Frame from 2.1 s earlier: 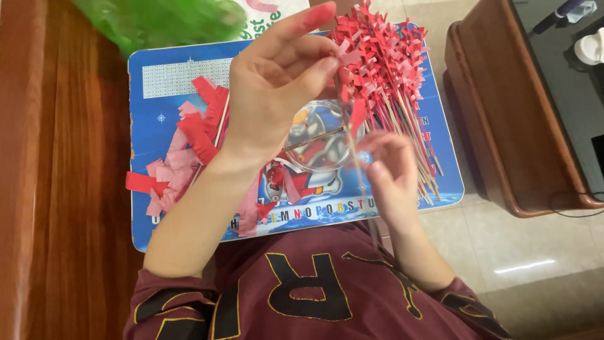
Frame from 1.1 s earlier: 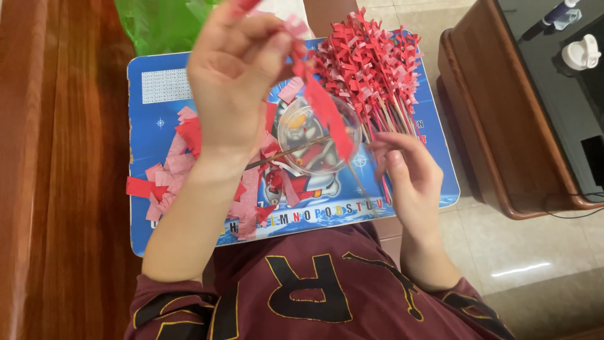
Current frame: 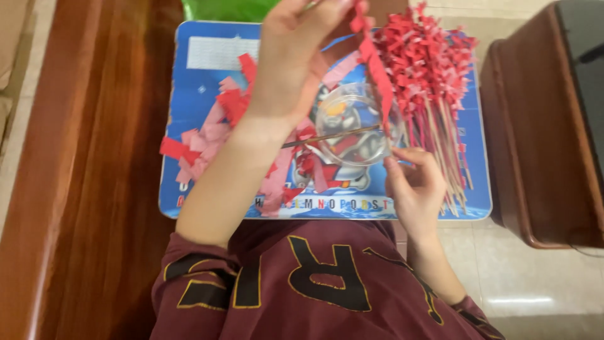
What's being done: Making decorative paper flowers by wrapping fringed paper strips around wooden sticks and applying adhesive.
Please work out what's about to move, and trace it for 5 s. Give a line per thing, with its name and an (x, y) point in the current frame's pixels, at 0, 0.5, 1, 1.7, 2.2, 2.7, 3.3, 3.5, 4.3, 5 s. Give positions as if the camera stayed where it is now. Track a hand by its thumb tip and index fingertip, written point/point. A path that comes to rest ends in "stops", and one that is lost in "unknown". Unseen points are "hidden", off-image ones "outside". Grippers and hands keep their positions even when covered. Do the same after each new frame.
wooden stick wrapped with red and pink fringe: (379, 83) (380, 83) (377, 83) (367, 84) (378, 90) (379, 90) (379, 93) (380, 94) (385, 96) (391, 100)
left hand: outside/(347, 3) (343, 10)/(364, 13) (354, 17)/(372, 4) (347, 18)/(364, 25) (363, 40)/(379, 21) (369, 42)/(386, 34) (365, 47)/(383, 39) (369, 50)/(383, 37) (374, 57)/(393, 50) (387, 74)/(401, 62)
right hand: (385, 164)/(393, 155) (388, 162)/(393, 152) (388, 166)/(392, 155) (382, 174)/(378, 163) (390, 172)/(383, 162) (388, 173)/(381, 165) (390, 172)/(373, 167) (389, 170)/(373, 166) (389, 173)/(374, 173) (394, 177)/(377, 179)

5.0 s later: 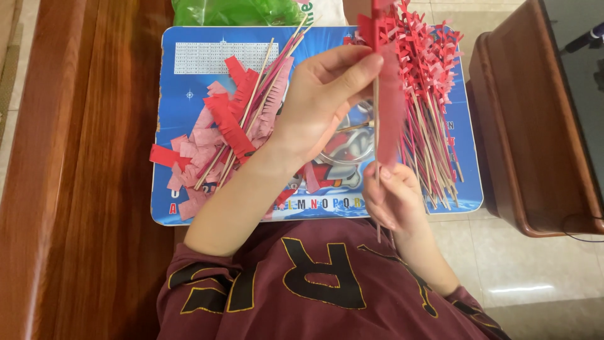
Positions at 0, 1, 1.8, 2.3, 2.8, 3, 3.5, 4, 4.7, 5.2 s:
wooden stick wrapped with red and pink fringe: (377, 94) (374, 98) (370, 88) (368, 80) (374, 81) (375, 81) (368, 91) (328, 92) (316, 92) (339, 94)
left hand: (369, 69)/(383, 55) (360, 82)/(376, 74) (361, 90)/(377, 80) (363, 97)/(373, 81) (366, 102)/(377, 93) (368, 106)/(380, 98) (361, 106)/(373, 96) (323, 90)/(331, 79) (308, 86)/(315, 79) (330, 91)/(336, 86)
right hand: (385, 173)/(369, 176) (386, 170)/(366, 171) (389, 165)/(368, 164) (387, 167)/(370, 154) (384, 164)/(367, 153) (386, 163)/(368, 154) (384, 163)/(362, 158) (376, 128)/(371, 105) (386, 106)/(376, 73) (380, 131)/(370, 98)

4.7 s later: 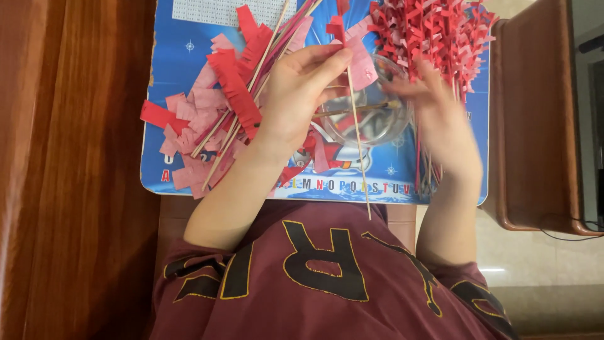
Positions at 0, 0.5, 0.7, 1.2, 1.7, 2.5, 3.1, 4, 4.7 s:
wooden stick wrapped with red and pink fringe: (347, 66) (372, 72) (368, 72) (359, 66) (363, 67) (384, 71) (389, 73) (392, 74) (383, 62)
left hand: (341, 57)/(349, 51) (364, 67)/(369, 62) (360, 67)/(367, 61) (350, 56)/(356, 47) (351, 58)/(359, 45) (373, 83)/(387, 63) (383, 93)/(400, 78) (383, 95)/(398, 87) (387, 104)/(396, 102)
right hand: (417, 95)/(414, 56) (410, 121)/(409, 83) (407, 122)/(397, 90) (374, 131)/(376, 114) (375, 129)/(379, 114) (386, 131)/(378, 118) (396, 135)/(373, 133) (410, 140)/(387, 154) (408, 148)/(387, 166)

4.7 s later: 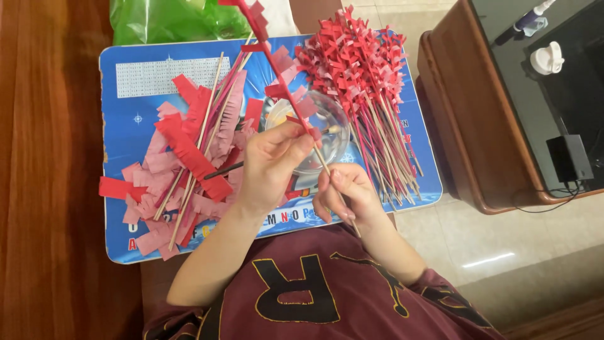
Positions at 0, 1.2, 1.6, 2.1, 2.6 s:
wooden stick wrapped with red and pink fringe: (294, 106) (290, 101) (385, 102) (420, 94) (407, 96)
left hand: (307, 140)/(316, 135) (321, 160)/(321, 149) (319, 154)/(325, 126) (268, 131)/(284, 120) (190, 108)/(194, 89)
right hand: (341, 171)/(328, 191) (333, 184)/(326, 171) (382, 160)/(382, 159) (432, 134)/(436, 133) (422, 134)/(425, 132)

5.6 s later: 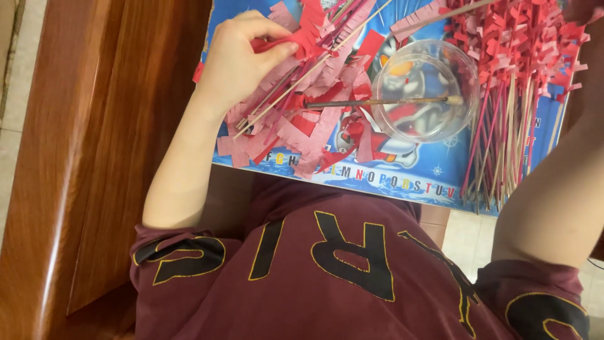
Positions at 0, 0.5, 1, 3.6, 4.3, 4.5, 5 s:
thin magenta stick: hidden (470, 25) hidden (565, 75) (539, 108) (494, 117) (516, 113)
pink and red fringed paper strip: (307, 33) (306, 33) (308, 29) (342, 50) (335, 39) (370, 40) (424, 31)
left hand: (296, 53)/(293, 39) (291, 39)/(284, 33) (301, 36)/(279, 37) (321, 43)/(325, 26) (322, 5)/outside outside (435, 3)/(425, 17)

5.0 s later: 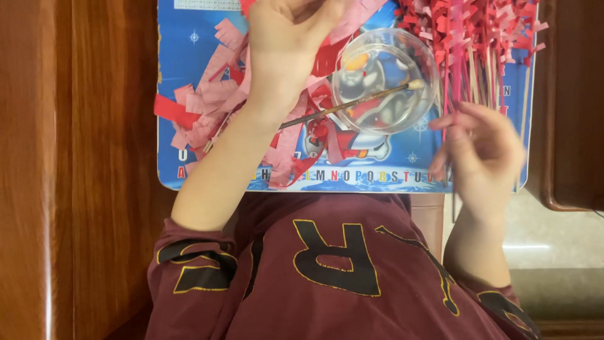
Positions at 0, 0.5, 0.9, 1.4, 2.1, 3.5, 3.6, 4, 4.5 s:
thin magenta stick: (456, 85) (403, 86) (396, 89) (398, 95) (403, 98) (386, 96) (386, 95) (386, 101) (382, 103)
pink and red fringed paper strip: (342, 26) (359, 36) (355, 47) (360, 69) (371, 92) (364, 88) (368, 87) (372, 62) (374, 64)
left hand: outside/(339, 13) (360, 6)/outside (355, 9)/outside (373, 36)/(385, 23) (368, 45)/(383, 22) (353, 43)/(360, 27) (351, 43)/(356, 25) (362, 47)/(355, 19) (356, 44)/(358, 29)
right hand: (459, 125)/(457, 115) (418, 145)/(419, 120) (409, 147)/(409, 123) (409, 146)/(414, 122) (412, 149)/(420, 126) (406, 144)/(406, 129) (408, 143)/(410, 130) (405, 145)/(408, 131) (399, 148)/(399, 129)

